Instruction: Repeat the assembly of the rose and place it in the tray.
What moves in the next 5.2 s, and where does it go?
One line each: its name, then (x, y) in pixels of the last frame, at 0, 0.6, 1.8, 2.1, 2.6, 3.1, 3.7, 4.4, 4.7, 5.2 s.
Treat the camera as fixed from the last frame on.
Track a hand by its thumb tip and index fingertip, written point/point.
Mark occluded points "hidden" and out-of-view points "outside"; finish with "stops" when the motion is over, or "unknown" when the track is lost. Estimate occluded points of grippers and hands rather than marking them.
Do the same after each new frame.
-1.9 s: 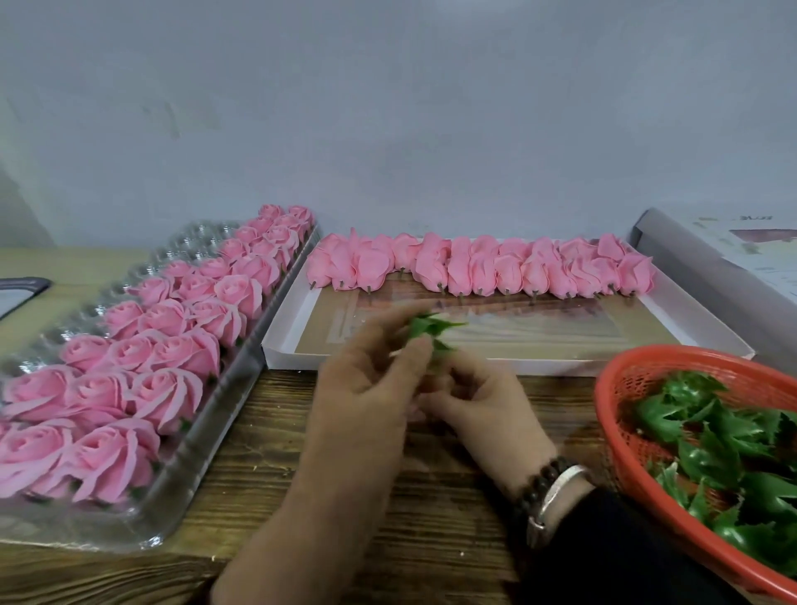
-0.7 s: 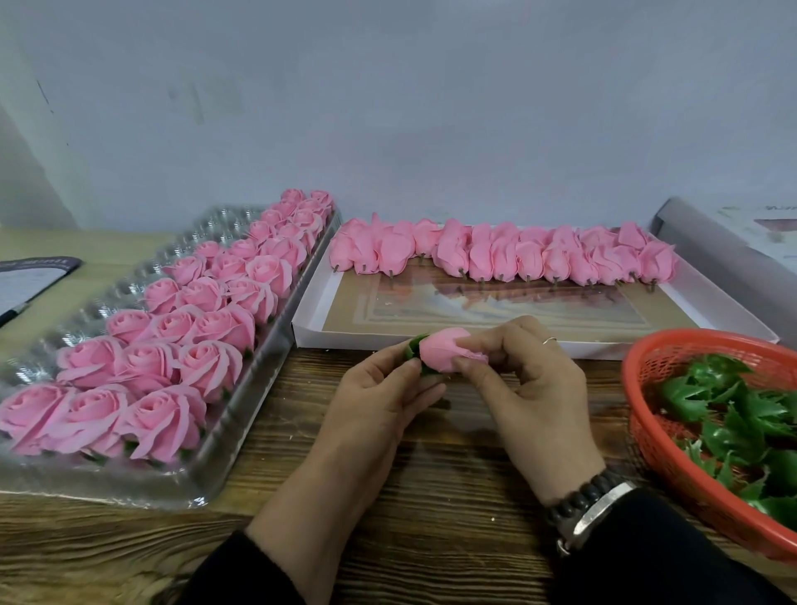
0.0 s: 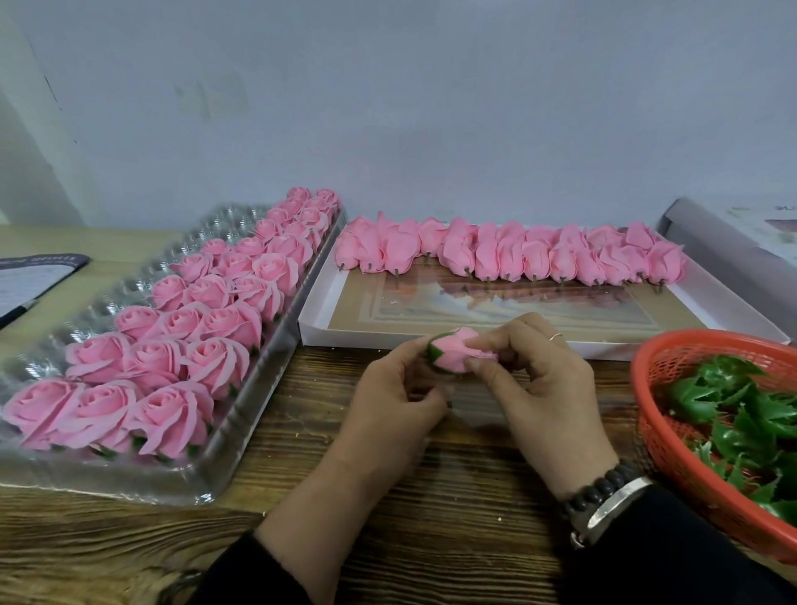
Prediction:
pink rose head: (458, 351) (428, 389) (383, 358) (390, 358) (391, 359) (398, 352) (435, 379) (431, 377) (444, 397) (450, 382)
green plastic calyx: (435, 354) hidden (418, 381) (426, 384) (427, 389) hidden hidden hidden hidden hidden
left hand: (450, 390)/(467, 343) (446, 397)/(453, 376) (429, 337)/(445, 351) (442, 341)/(458, 351) (440, 342)/(450, 351) (453, 356)/(446, 358) (463, 410)/(459, 347) (467, 398)/(466, 394) (485, 399)/(497, 393) (475, 392)/(487, 397)
right hand: (467, 363)/(464, 356) (417, 385)/(404, 378) (394, 407)/(418, 361) (398, 403)/(414, 372) (399, 413)/(414, 373) (423, 387)/(418, 344) (426, 385)/(418, 368) (457, 380)/(409, 337) (435, 330)/(395, 334) (388, 403)/(386, 358)

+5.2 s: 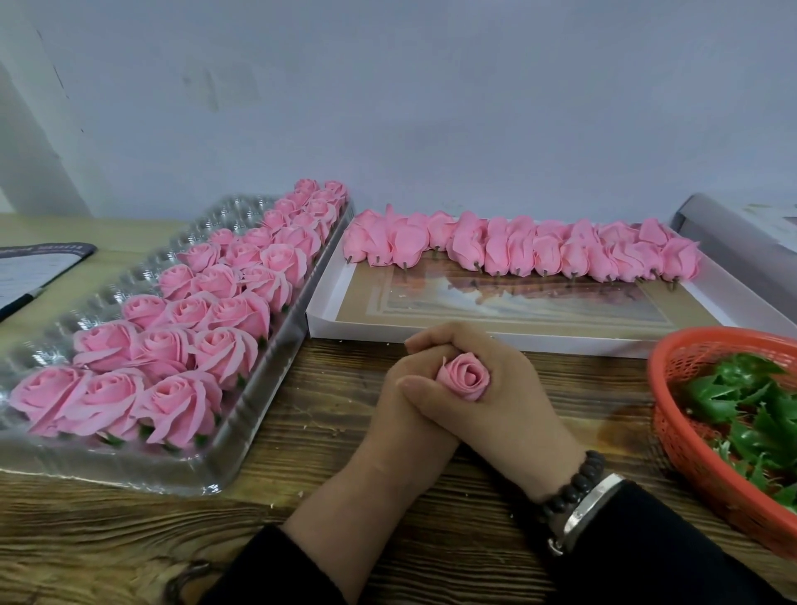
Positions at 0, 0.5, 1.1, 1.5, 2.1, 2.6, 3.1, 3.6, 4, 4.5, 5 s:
pink rose head: (463, 375) (446, 390) (449, 385) (454, 381) (461, 375) (477, 390) (454, 384) (478, 393) (460, 371) (474, 390) (454, 387)
left hand: (487, 387)/(501, 392) (473, 366)/(499, 385) (496, 394)/(507, 391) (474, 381)/(490, 341) (498, 383)/(501, 387) (506, 434)/(499, 458) (497, 375)/(504, 373) (510, 442)/(497, 471) (503, 384)/(513, 380) (500, 433)/(519, 426) (497, 377)/(508, 385)
right hand: (401, 395)/(398, 350) (440, 337)/(400, 321) (449, 352)/(410, 312) (428, 354)/(385, 347) (464, 321)/(428, 305) (415, 382)/(387, 375) (436, 354)/(417, 305) (413, 384)/(379, 378) (424, 392)/(418, 305) (414, 376)/(381, 368) (439, 352)/(412, 327)

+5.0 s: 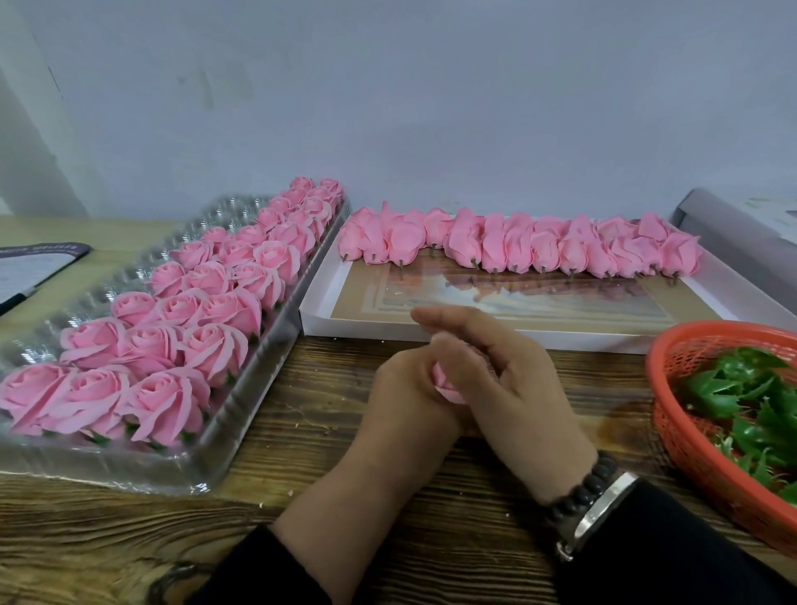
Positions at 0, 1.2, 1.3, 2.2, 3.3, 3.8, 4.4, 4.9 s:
pink rose head: (447, 383) (470, 370) (464, 369) hidden hidden (374, 333) (409, 336) (412, 343)
left hand: (492, 373)/(502, 380) (489, 377)/(511, 379) (488, 379)/(511, 381) (472, 391)/(483, 348) (486, 376)/(500, 374) (440, 319)/(427, 291) (474, 343)/(422, 301) (443, 348)/(444, 339)
right hand: (429, 345)/(404, 321) (418, 359)/(387, 344) (406, 370)/(385, 342) (418, 367)/(372, 356) (414, 349)/(374, 327) (402, 380)/(427, 329) (413, 381)/(425, 344) (414, 389)/(427, 349)

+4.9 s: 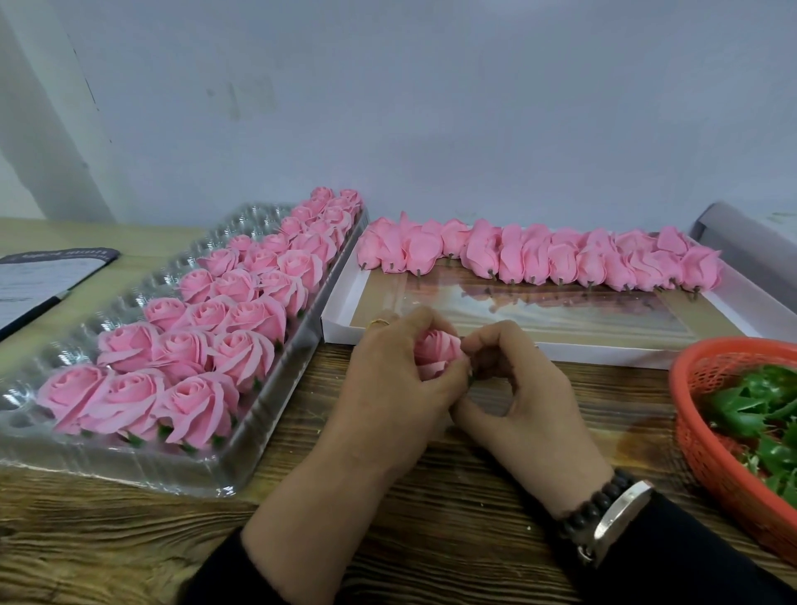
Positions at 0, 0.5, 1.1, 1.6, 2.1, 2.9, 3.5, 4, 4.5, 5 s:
pink rose head: (437, 353) (257, 113) (260, 218) (266, 236) (261, 229) stops
pink rose head: (481, 253) (481, 253) (481, 253) (481, 253) (481, 253) (481, 258) (482, 236) (496, 341) (500, 367) (432, 331)
left hand: (466, 358)/(467, 350) (284, 145)/(281, 124) (267, 231)/(265, 222) (260, 236)/(265, 235) (263, 151)/(275, 142) (485, 246)/(463, 243) (474, 226)/(465, 231) (513, 344)/(495, 340) (528, 391)/(489, 349) (500, 348)/(490, 339)
right hand: (436, 398)/(451, 359) (423, 390)/(429, 343) (434, 401)/(431, 346) (432, 396)/(434, 333) (427, 385)/(431, 348) (473, 373)/(467, 323) (465, 358)/(462, 348) (483, 358)/(460, 319) (488, 339)/(481, 340) (495, 348)/(505, 311)

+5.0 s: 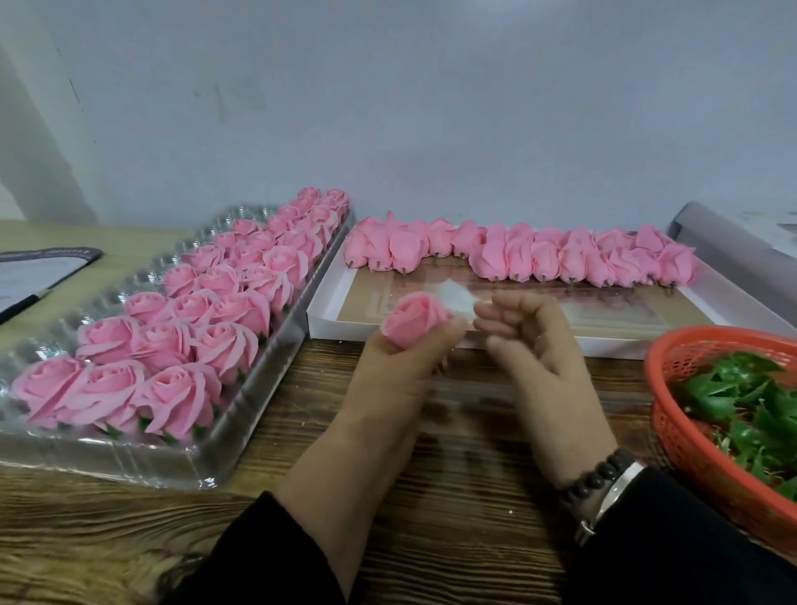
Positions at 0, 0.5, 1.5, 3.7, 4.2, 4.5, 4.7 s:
pink rose head: (415, 321) (425, 329) (437, 368) hidden (487, 343) (462, 359) (459, 360)
green plastic calyx: hidden hidden hidden hidden (379, 351) (403, 355) (408, 354)
left hand: (481, 335)/(471, 326) (489, 328)/(484, 338) (473, 403)/(431, 271) unknown
right hand: (477, 338)/(486, 300) (419, 371)/(424, 358) (428, 396)/(416, 340) unknown

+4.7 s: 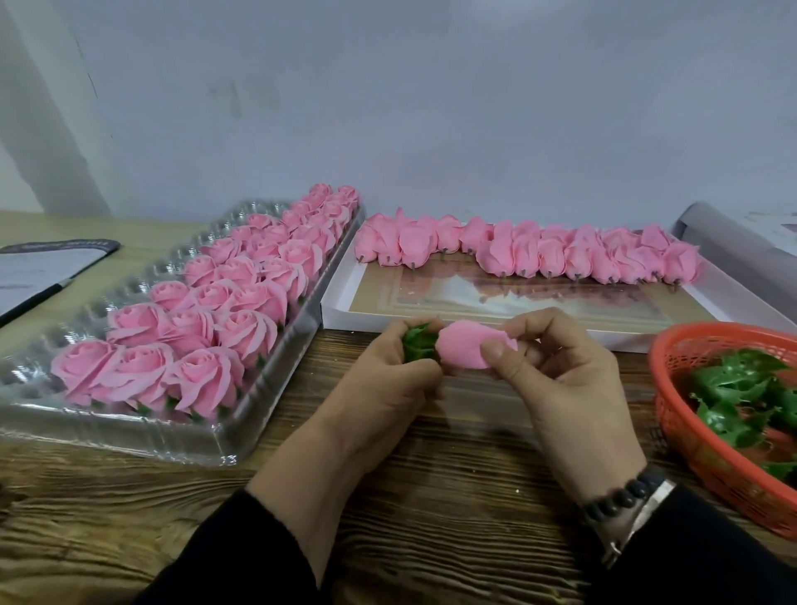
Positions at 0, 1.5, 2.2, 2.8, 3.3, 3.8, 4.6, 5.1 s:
pink rose head: (472, 344) (460, 365) (393, 335) (412, 336) (417, 332) (453, 365) (458, 383) hidden
green plastic calyx: (420, 343) hidden (426, 360) (446, 364) hidden hidden hidden hidden
left hand: (452, 389)/(458, 330) (476, 390)/(462, 324) (437, 310)/(449, 329) (482, 320)/(474, 340) (478, 344)/(479, 350) (479, 387)/(460, 278) (474, 413)/(490, 416) (489, 379)/(510, 363)
right hand: (475, 348)/(497, 343) (448, 371)/(453, 368) (433, 379)/(454, 334) (420, 383)/(429, 353) (448, 366)/(450, 332) (439, 389)/(425, 338) (431, 398)/(427, 376) (436, 330)/(404, 344)

